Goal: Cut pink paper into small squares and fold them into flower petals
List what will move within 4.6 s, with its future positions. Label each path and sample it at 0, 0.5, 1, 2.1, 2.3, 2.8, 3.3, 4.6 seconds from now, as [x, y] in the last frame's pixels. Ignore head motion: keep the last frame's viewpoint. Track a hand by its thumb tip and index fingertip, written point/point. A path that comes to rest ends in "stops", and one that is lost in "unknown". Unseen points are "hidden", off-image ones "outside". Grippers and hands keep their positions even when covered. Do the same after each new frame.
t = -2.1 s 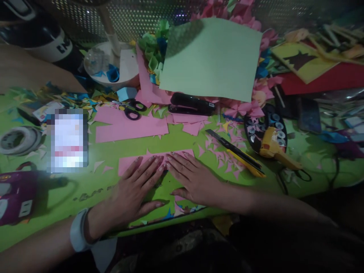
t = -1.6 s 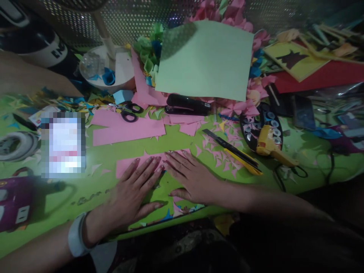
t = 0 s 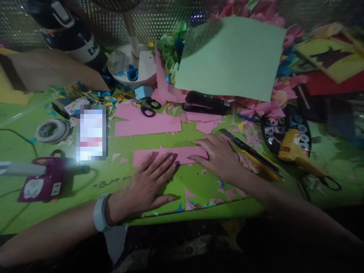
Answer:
left hand: [175, 198]/[181, 163] [169, 178]/[172, 150] [158, 160]/[157, 146] [152, 157]/[153, 143] [151, 156]/[152, 145] [150, 154]/[151, 151] [148, 157]/[142, 160] [161, 159]/[158, 155]
right hand: [190, 155]/[190, 143] [189, 154]/[191, 148] [196, 157]/[198, 148] [202, 148]/[204, 136] [202, 148]/[204, 136] [200, 150]/[202, 140] [194, 153]/[194, 153] [173, 160]/[178, 150]

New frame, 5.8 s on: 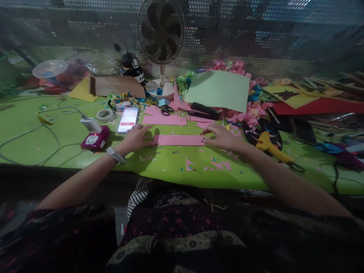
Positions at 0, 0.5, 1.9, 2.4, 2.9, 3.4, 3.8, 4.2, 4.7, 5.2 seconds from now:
yellow and black utility knife: [239, 143] [239, 143] hidden hidden [239, 144] [232, 140] [225, 136] [220, 140] [216, 142] [216, 144]
left hand: [155, 142]/[152, 125] [155, 142]/[152, 128] [181, 146]/[167, 151] [161, 135]/[152, 139] [181, 141]/[174, 135] [180, 139]/[177, 136] [178, 140]/[176, 139] [179, 135]/[178, 133] unknown
right hand: [199, 140]/[199, 138] [172, 147]/[183, 147] unknown

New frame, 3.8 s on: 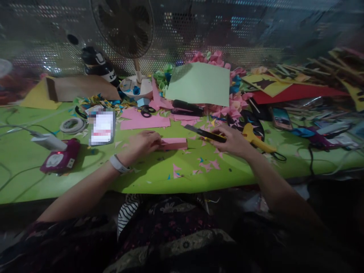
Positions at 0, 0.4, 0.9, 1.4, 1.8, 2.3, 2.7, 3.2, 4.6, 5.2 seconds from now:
yellow and black utility knife: [209, 135] [205, 140] [201, 143] [201, 145] [199, 147] [197, 152] [208, 144] [207, 140] [198, 146] [192, 146]
left hand: [161, 144]/[160, 144] [163, 139]/[161, 136] unknown
right hand: [211, 141]/[208, 135] [206, 145]/[200, 140] [203, 147]/[197, 141] [203, 150]/[197, 145] [201, 151]/[195, 146] [202, 154]/[195, 150] [210, 147]/[206, 142] [209, 144]/[204, 138] [198, 149]/[192, 143] [193, 150]/[188, 145]

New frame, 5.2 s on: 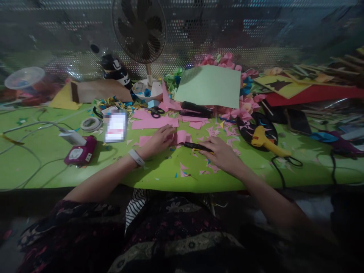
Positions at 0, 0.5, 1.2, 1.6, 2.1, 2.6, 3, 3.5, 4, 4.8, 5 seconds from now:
yellow and black utility knife: [200, 147] [196, 145] [194, 145] [192, 145] [192, 148] [199, 145] [195, 145] [191, 147] [191, 147] [180, 148] [177, 147]
left hand: [172, 138]/[178, 129] [162, 158]/[168, 139] [163, 158]/[168, 139] [163, 158]/[167, 138] [167, 158]/[169, 137] [166, 159]/[170, 137] [165, 160]/[168, 138] [166, 160]/[169, 137] [152, 147]/[160, 136] [155, 156]/[161, 137] unknown
right hand: [200, 151]/[196, 146] [197, 149]/[192, 144] [195, 148]/[189, 143] [191, 148]/[185, 144] [192, 150]/[186, 145] [201, 147]/[194, 142] [195, 148]/[190, 143] [190, 149]/[184, 144] [190, 150]/[184, 144] [181, 151]/[176, 146] [176, 150]/[171, 146]

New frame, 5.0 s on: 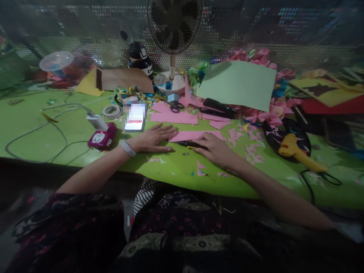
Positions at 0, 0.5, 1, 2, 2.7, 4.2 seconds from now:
folded pink paper strip: [190, 136] [192, 136] [184, 129] [172, 120] [177, 118] [176, 115]
yellow and black utility knife: [195, 145] [226, 148] [264, 149] [263, 142] [271, 152] [271, 152]
small pink paper square: [217, 124] [217, 124] [217, 124] [217, 124] [215, 123] [196, 125]
right hand: [195, 148]/[189, 143] [227, 153]/[218, 145] [262, 154]/[258, 148] [236, 134]/[232, 131] [218, 117]/[212, 117] [201, 132]/[195, 131]

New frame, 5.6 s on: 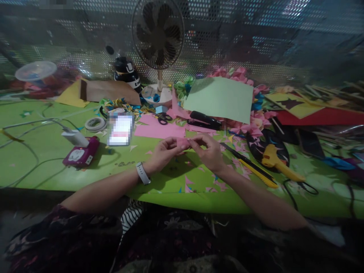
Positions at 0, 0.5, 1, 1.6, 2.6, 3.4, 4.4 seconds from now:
left hand: [187, 146]/[185, 142] [188, 146]/[185, 146] [188, 146]/[184, 147] [185, 144]/[182, 137] [185, 146]/[182, 132] [182, 139]/[176, 143] [187, 151]/[191, 151]
right hand: [189, 140]/[189, 143] [188, 141]/[190, 144] [194, 136]/[195, 142] [187, 142]/[192, 150] [186, 145]/[189, 150] [190, 147]/[186, 142] [186, 147]/[188, 148]

